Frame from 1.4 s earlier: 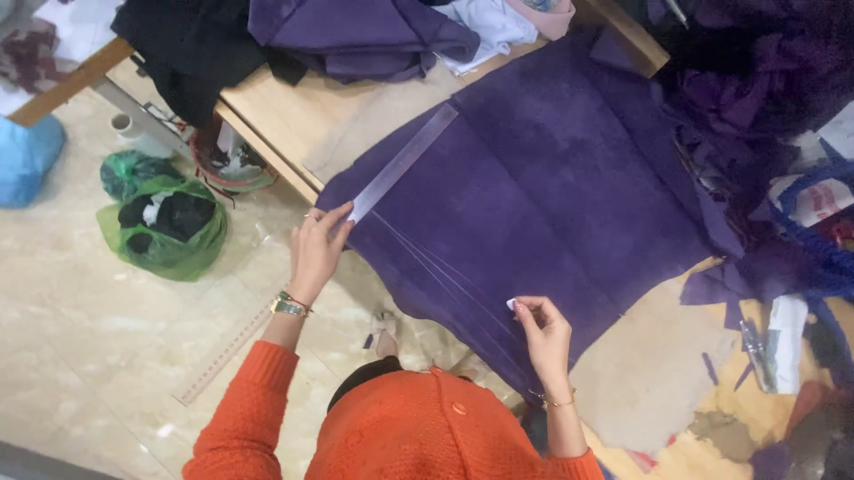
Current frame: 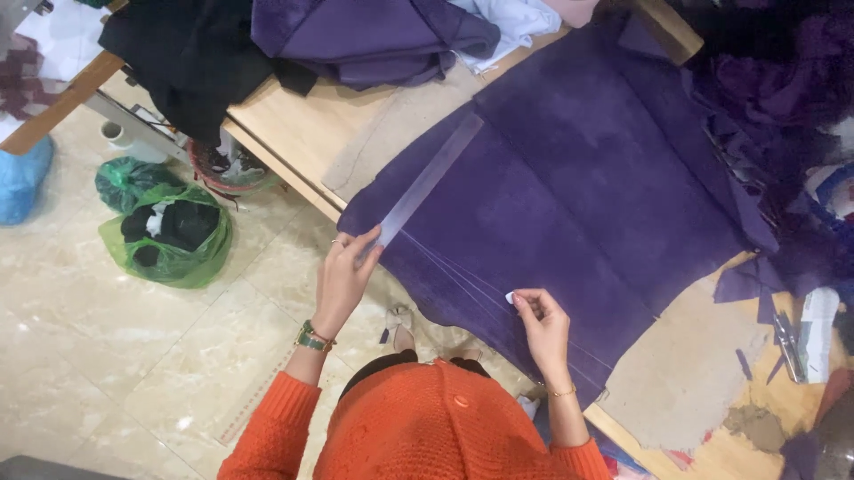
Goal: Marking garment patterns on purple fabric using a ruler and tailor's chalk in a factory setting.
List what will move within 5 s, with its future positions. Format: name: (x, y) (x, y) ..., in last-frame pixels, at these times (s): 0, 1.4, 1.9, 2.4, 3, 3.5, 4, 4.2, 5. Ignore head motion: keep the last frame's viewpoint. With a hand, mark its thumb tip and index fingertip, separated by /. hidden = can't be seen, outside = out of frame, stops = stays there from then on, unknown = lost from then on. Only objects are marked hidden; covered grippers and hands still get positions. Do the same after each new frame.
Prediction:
long clear plastic ruler: (350, 276) (336, 261) (274, 180) (370, 222) (371, 216) (367, 211) (359, 226) (299, 225) (304, 233)
white tailor's chalk: (511, 297) (507, 296) (463, 307) (461, 315) (413, 231) (381, 211) (415, 195) (475, 236) (492, 284)
left hand: (381, 251)/(381, 231) (363, 234)/(362, 213) (274, 180)/(285, 184) (361, 217)/(362, 216) (370, 213)/(364, 217) (371, 214)/(366, 219) (352, 223)/(354, 219) (290, 221)/(301, 216) (330, 202)/(325, 210)
right hand: (515, 298)/(514, 294) (511, 297)/(511, 294) (469, 304)/(467, 301) (463, 313)/(465, 312) (417, 234)/(414, 228) (386, 215)/(383, 211) (418, 199)/(420, 192) (480, 237)/(482, 232) (497, 285)/(500, 283)

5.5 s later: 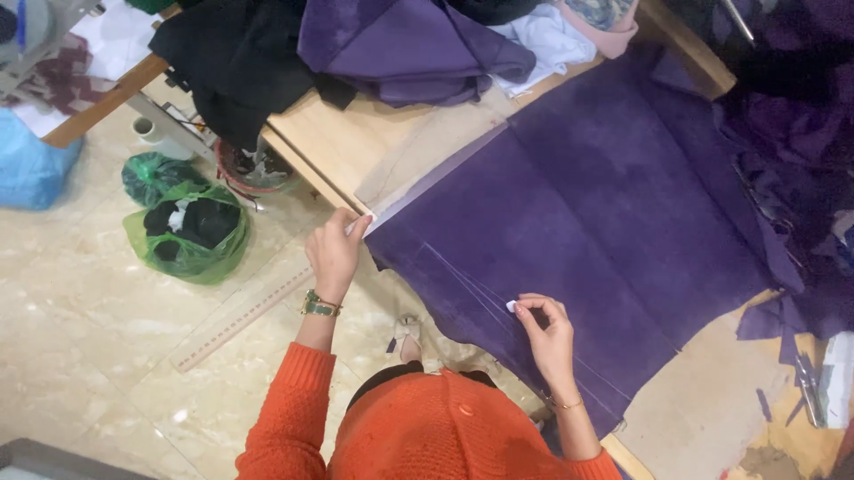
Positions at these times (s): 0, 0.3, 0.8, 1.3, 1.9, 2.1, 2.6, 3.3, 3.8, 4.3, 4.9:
long clear plastic ruler: (343, 244) (342, 243) (341, 244) (346, 243) (342, 245) (344, 242) (350, 235) (381, 216) (389, 218) (445, 205) (492, 160)
white tailor's chalk: (511, 305) (511, 305) (511, 306) (510, 306) (512, 305) (511, 305) (549, 313) (631, 375) (620, 379) outside (699, 354)
purple fabric panel with chalk lines: (523, 273) (523, 273) (523, 273) (523, 273) (523, 273) (523, 273) (523, 273) (542, 273) (537, 272) (576, 360) (578, 366)
left hand: (369, 217)/(359, 223) (370, 218)/(362, 223) (368, 217)/(359, 224) (369, 218)/(361, 226) (369, 218)/(360, 224) (369, 218)/(360, 225) (370, 217)/(364, 221) (389, 221)/(376, 217) (396, 228)/(390, 225) (465, 295)/(459, 295) (516, 148)/(506, 154)
right hand: (516, 307)/(518, 308) (515, 307)/(518, 308) (515, 307)/(517, 308) (515, 307)/(517, 306) (516, 306)/(518, 306) (515, 306)/(517, 307) (555, 315)/(557, 315) (640, 380)/(639, 377) (625, 381)/(624, 377) outside (704, 355)/(701, 357)

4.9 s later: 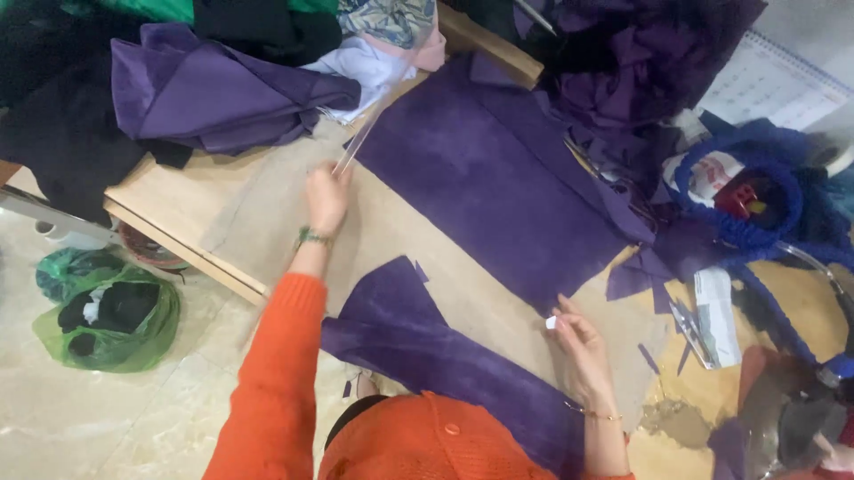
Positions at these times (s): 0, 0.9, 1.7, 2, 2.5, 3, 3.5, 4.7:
long clear plastic ruler: (330, 184) (322, 162) (279, 232) (276, 232) (286, 246) (271, 238) (278, 223) (252, 156)
white tailor's chalk: (551, 323) (542, 346) (534, 295) (555, 329) (583, 447) outside (541, 367) (594, 334)
purple fabric panel with chalk lines: (447, 360) (447, 360) (447, 360) (447, 360) (472, 388) (773, 455) (678, 417) (678, 417)
plain purple fabric panel: (491, 180) (480, 192) (435, 224) (441, 222) (444, 225) (445, 228) (446, 230) (458, 186)
left hand: (348, 169)/(344, 175) (329, 153)/(329, 151) (289, 223)/(284, 222) (291, 221)/(284, 219) (302, 238)/(288, 235) (290, 224)/(278, 220) (300, 216)/(294, 218) (278, 154)/(273, 161)
right hand: (556, 323)/(554, 326) (549, 346)/(542, 346) (538, 292)/(537, 292) (560, 326)/(559, 329) (589, 442)/(584, 437) outside (547, 367)/(548, 364) (601, 330)/(602, 334)

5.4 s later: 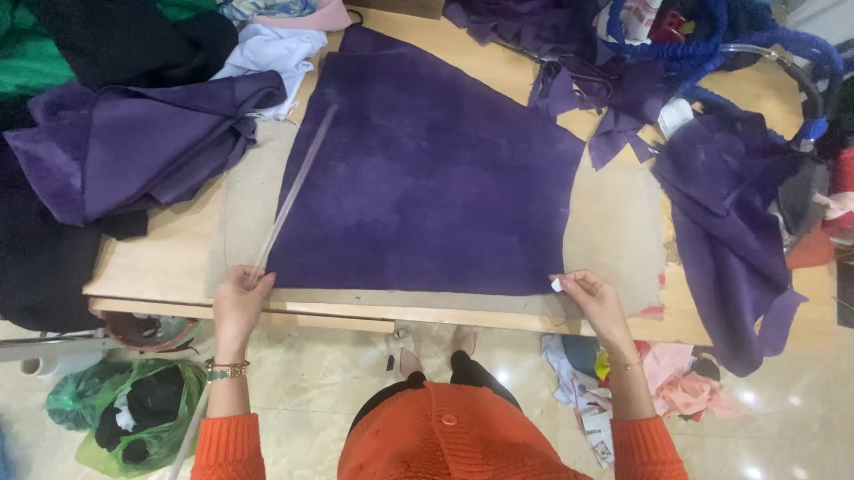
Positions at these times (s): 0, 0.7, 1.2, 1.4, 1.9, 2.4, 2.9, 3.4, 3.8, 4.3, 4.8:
long clear plastic ruler: (251, 283) (229, 377) (224, 388) (231, 373) (233, 356) (235, 347) (228, 361) (218, 367) (222, 365) (232, 363) (233, 367)
white tailor's chalk: (556, 284) (500, 269) (451, 236) (438, 229) (419, 213) (400, 209) (341, 164) (314, 145) (311, 145) (381, 185) (426, 276)
left hand: (276, 279)/(266, 277) (263, 355)/(257, 330) (266, 348)/(257, 328) (274, 334)/(266, 314) (277, 325)/(271, 307) (278, 322)/(273, 303) (275, 317)/(272, 300) (274, 311)/(270, 298) (275, 310)/(271, 297) (278, 311)/(271, 297) (275, 316)/(264, 297)
right hand: (561, 279)/(559, 278) (508, 264)/(508, 264) (456, 234)/(457, 232) (442, 230)/(439, 222) (422, 214)/(421, 209) (403, 209)/(400, 205) (345, 163)/(341, 159) (316, 143)/(313, 142) (317, 145)/(313, 146) (386, 185)/(383, 183) (432, 275)/(430, 275)

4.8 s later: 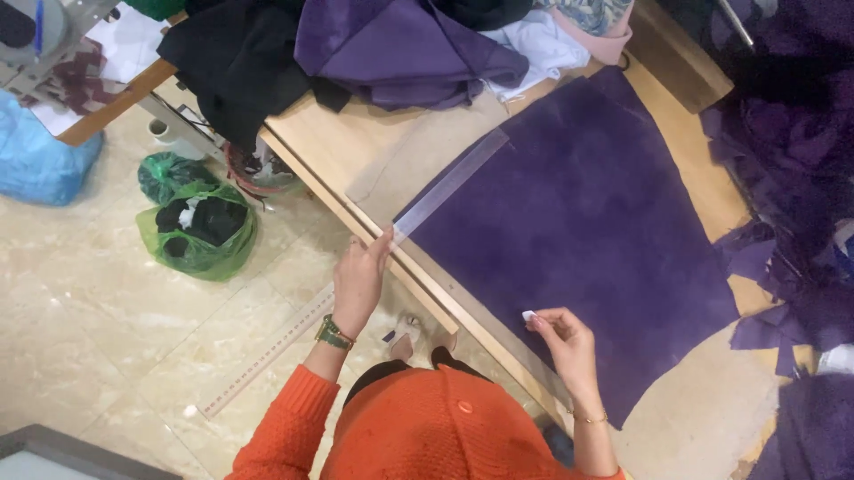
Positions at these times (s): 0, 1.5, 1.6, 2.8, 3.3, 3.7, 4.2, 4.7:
long clear plastic ruler: (355, 271) (768, 392) (781, 365) (786, 388) stops
white tailor's chalk: (528, 316) (718, 440) (703, 427) (622, 408) (622, 405) (629, 394) (628, 392) (616, 440)
plain purple fabric panel: (576, 233) (576, 233) (576, 233) (576, 233) (576, 233) (576, 233) (583, 231) (552, 248)
left hand: (387, 247)/(390, 226) (445, 208)/(436, 184) (431, 209)/(421, 183) unknown
right hand: (535, 319)/(532, 317) (724, 442)/(724, 446) (706, 431)/(704, 434) (623, 410)/(626, 407) (626, 408)/(626, 401) (637, 398)/(636, 389) (634, 393)/(629, 389) (624, 446)/(617, 441)

